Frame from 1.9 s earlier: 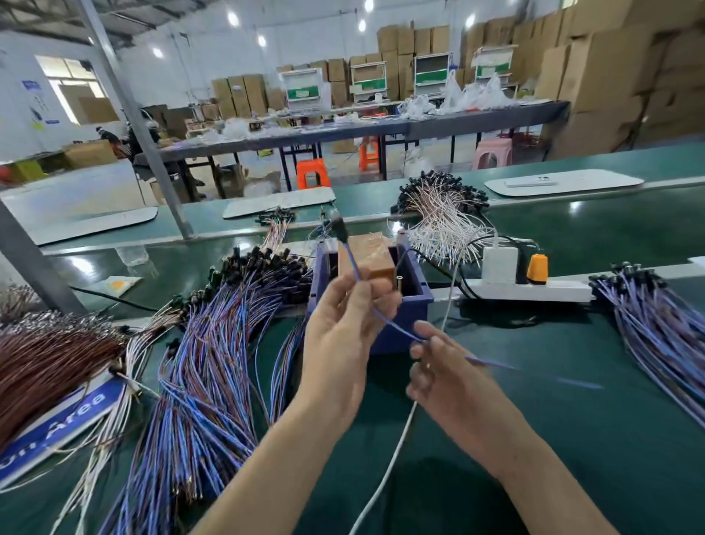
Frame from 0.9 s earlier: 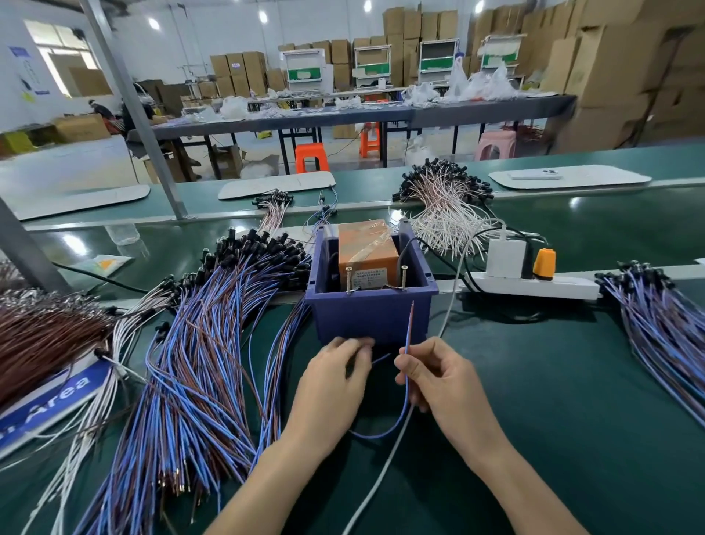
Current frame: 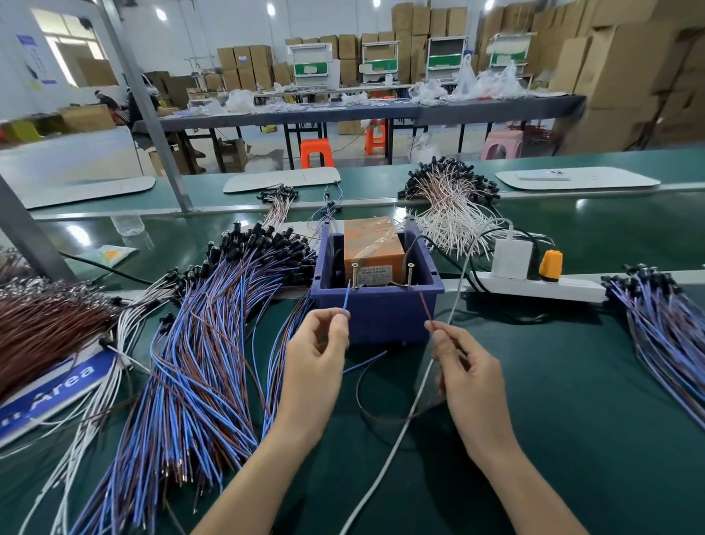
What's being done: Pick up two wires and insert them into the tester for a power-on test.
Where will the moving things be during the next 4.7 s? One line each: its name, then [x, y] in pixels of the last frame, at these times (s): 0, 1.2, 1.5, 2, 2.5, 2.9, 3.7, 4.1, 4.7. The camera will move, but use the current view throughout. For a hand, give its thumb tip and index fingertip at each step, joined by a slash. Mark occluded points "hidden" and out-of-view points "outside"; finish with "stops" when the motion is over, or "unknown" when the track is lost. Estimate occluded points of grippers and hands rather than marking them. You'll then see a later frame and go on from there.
blue and brown wire pair with black lamp: [369, 397] [366, 394] [365, 393] [366, 395] [366, 394] [366, 394] [369, 394] [462, 377] outside
left hand: [339, 315]/[350, 318] [325, 311]/[329, 306] [328, 313]/[333, 308] [332, 314]/[337, 308] [333, 316]/[340, 310] [335, 316]/[341, 311] [329, 294]/[336, 296] [481, 223]/[480, 230] outside
right hand: [440, 331]/[426, 323] [443, 330]/[436, 313] [445, 330]/[435, 312] [440, 328]/[432, 312] [440, 330]/[432, 312] [437, 330]/[430, 315] [455, 324]/[448, 314] [496, 271]/[477, 261] outside

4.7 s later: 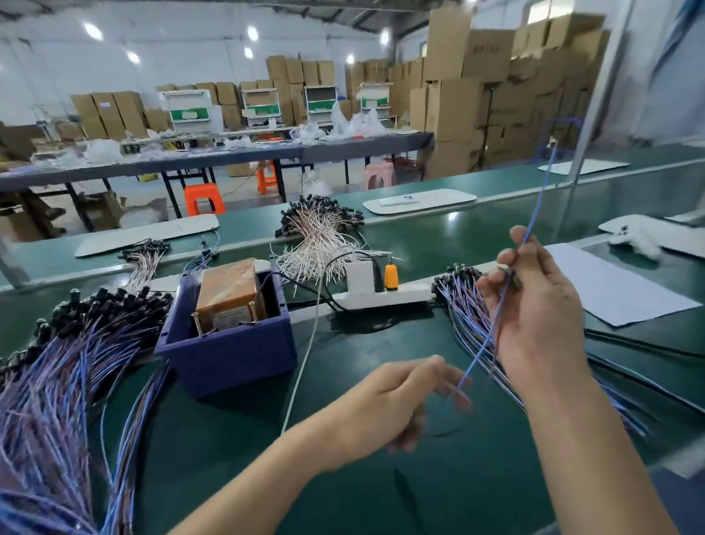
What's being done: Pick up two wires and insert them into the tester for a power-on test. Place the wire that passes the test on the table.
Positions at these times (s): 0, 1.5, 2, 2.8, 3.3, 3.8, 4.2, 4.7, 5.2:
blue and brown wire pair with black lamp: hidden hidden hidden outside [289, 380] [277, 433] [275, 454] [264, 466] [255, 475]
left hand: [444, 364]/[467, 389] [280, 379]/[307, 368] [20, 353]/[38, 343] outside [185, 332]/[197, 348] [220, 381]/[227, 378] [246, 392]/[252, 382] [255, 387]/[270, 384] [245, 381]/[262, 386]
right hand: [518, 244]/[508, 231] [321, 366]/[299, 363] [284, 375]/[257, 377] [287, 376]/[262, 380] [257, 371]/[265, 341] [334, 337]/[318, 366] [310, 357]/[303, 372] [278, 373]/[267, 376] [262, 378]/[245, 382]

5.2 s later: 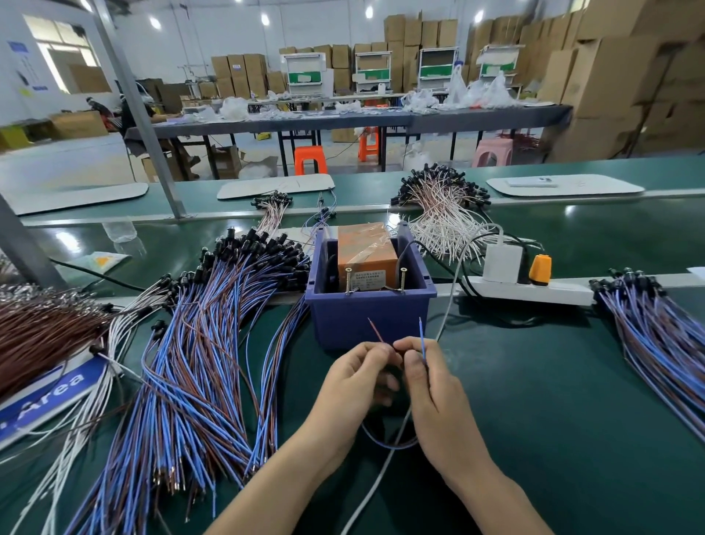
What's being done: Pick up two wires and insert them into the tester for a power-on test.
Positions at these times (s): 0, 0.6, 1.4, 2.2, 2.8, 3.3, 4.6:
blue and brown wire pair with black lamp: [393, 447] [380, 422] [384, 417] [385, 419] [385, 418] [386, 420] [409, 422]
left hand: [384, 349]/[403, 358] [320, 321]/[335, 310] [327, 326]/[330, 327] [327, 326]/[331, 331] [329, 328]/[332, 330] [330, 328]/[333, 330] [369, 294]/[376, 296]
right hand: [410, 351]/[392, 351] [450, 329]/[445, 321] [441, 327]/[431, 313] [434, 318]/[426, 309] [432, 322]/[424, 312] [428, 321]/[422, 311] [460, 306]/[447, 298]

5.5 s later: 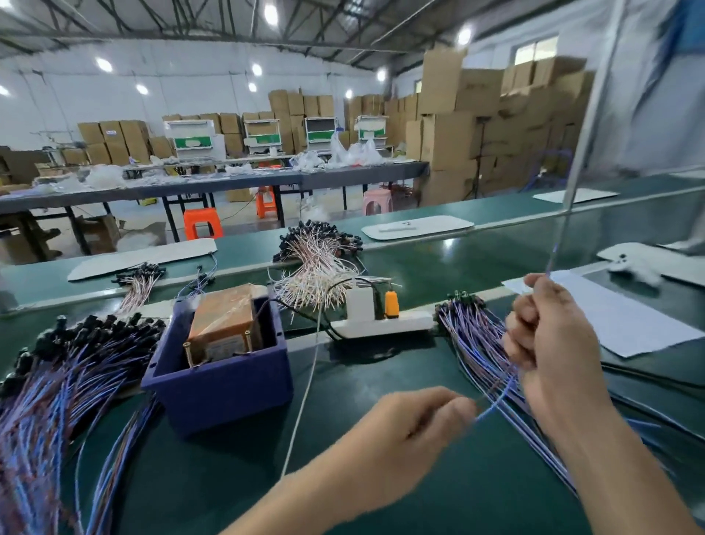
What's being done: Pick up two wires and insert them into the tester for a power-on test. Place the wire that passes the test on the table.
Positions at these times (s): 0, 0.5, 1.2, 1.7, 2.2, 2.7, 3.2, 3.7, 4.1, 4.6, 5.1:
blue and brown wire pair with black lamp: [513, 381] [551, 374] hidden hidden hidden hidden hidden hidden hidden hidden hidden
blue and brown wire pair with black lamp: hidden hidden hidden hidden hidden hidden outside [191, 346] [255, 421] [255, 474] [232, 494]
left hand: [469, 405]/[473, 416] [468, 344]/[454, 347] [402, 365]/[402, 369] [75, 388]/[53, 424] outside outside outside [151, 319]/[167, 328] [191, 395]/[200, 408] [240, 431]/[242, 428] [231, 409]/[248, 402]
right hand: [537, 279]/[523, 280] [667, 370]/[656, 360] [405, 393]/[394, 380] [207, 443]/[189, 452] [216, 458]/[201, 465] [216, 453]/[201, 461] [230, 441]/[201, 455] [260, 403]/[245, 369] [309, 367]/[287, 367] [277, 386]/[255, 388] [238, 418]/[217, 426]

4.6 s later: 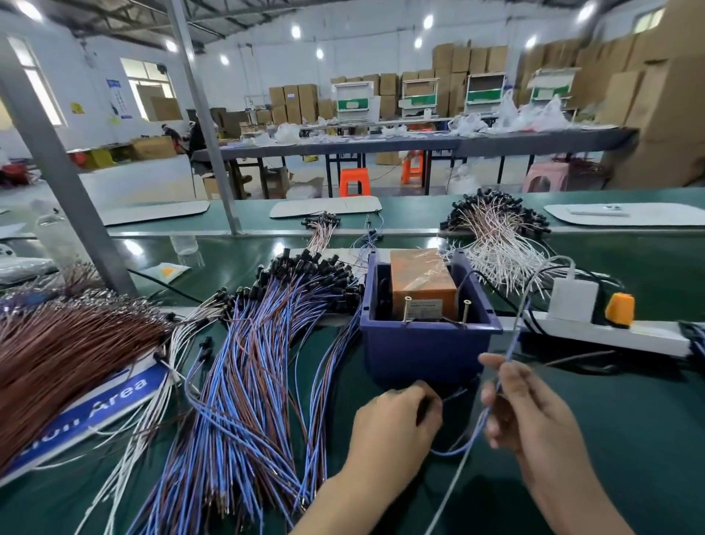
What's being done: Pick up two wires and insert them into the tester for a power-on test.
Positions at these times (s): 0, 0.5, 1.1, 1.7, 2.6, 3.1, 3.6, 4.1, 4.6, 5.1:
blue and brown wire pair with black lamp: [457, 450] [441, 461] [407, 436] [409, 432] [414, 436] [416, 439] [414, 440] [415, 439] [414, 439] [426, 455]
left hand: [437, 398]/[435, 395] [441, 376]/[457, 375] [383, 341]/[396, 343] [348, 332]/[358, 332] [350, 338]/[365, 337] [358, 342]/[372, 342] [360, 344]/[376, 343] [358, 344]/[372, 343] [355, 341]/[369, 343] [370, 337]/[378, 348]
right hand: [500, 371]/[473, 364] [455, 390]/[432, 390] [490, 374]/[465, 359] [517, 380]/[510, 351] [508, 376]/[501, 350] [510, 378]/[496, 354] [504, 380]/[490, 358] [503, 381]/[489, 359] [508, 379]/[495, 358] [531, 363]/[506, 373]

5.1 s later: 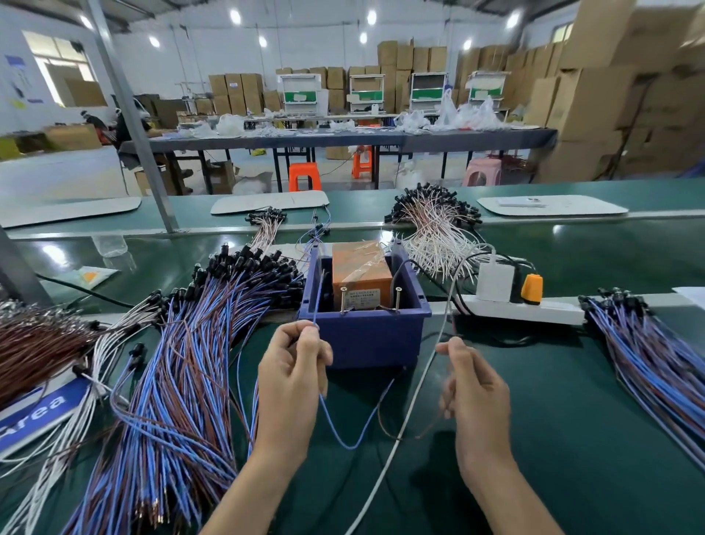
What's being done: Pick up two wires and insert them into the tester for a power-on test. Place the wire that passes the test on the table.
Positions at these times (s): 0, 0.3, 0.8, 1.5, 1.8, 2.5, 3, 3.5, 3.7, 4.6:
blue and brown wire pair with black lamp: [369, 436] [410, 454] [422, 464] [462, 448] [458, 428] [665, 398] [651, 430] stops
left hand: [308, 328]/[316, 338] [348, 342]/[353, 346] [381, 355]/[384, 360] [462, 459]/[464, 444] [443, 440]/[452, 437] [566, 357]/[590, 340] [638, 359]/[648, 325] [481, 375]/[492, 391] [388, 389]/[395, 405] [204, 286]/[200, 291]
right hand: [454, 340]/[433, 351] [399, 356]/[375, 366] [410, 357]/[383, 360] [524, 365]/[502, 372] [532, 360]/[503, 368] outside outside/[693, 452] [504, 381]/[491, 377] [410, 380]/[393, 386] [390, 381]/[370, 381]

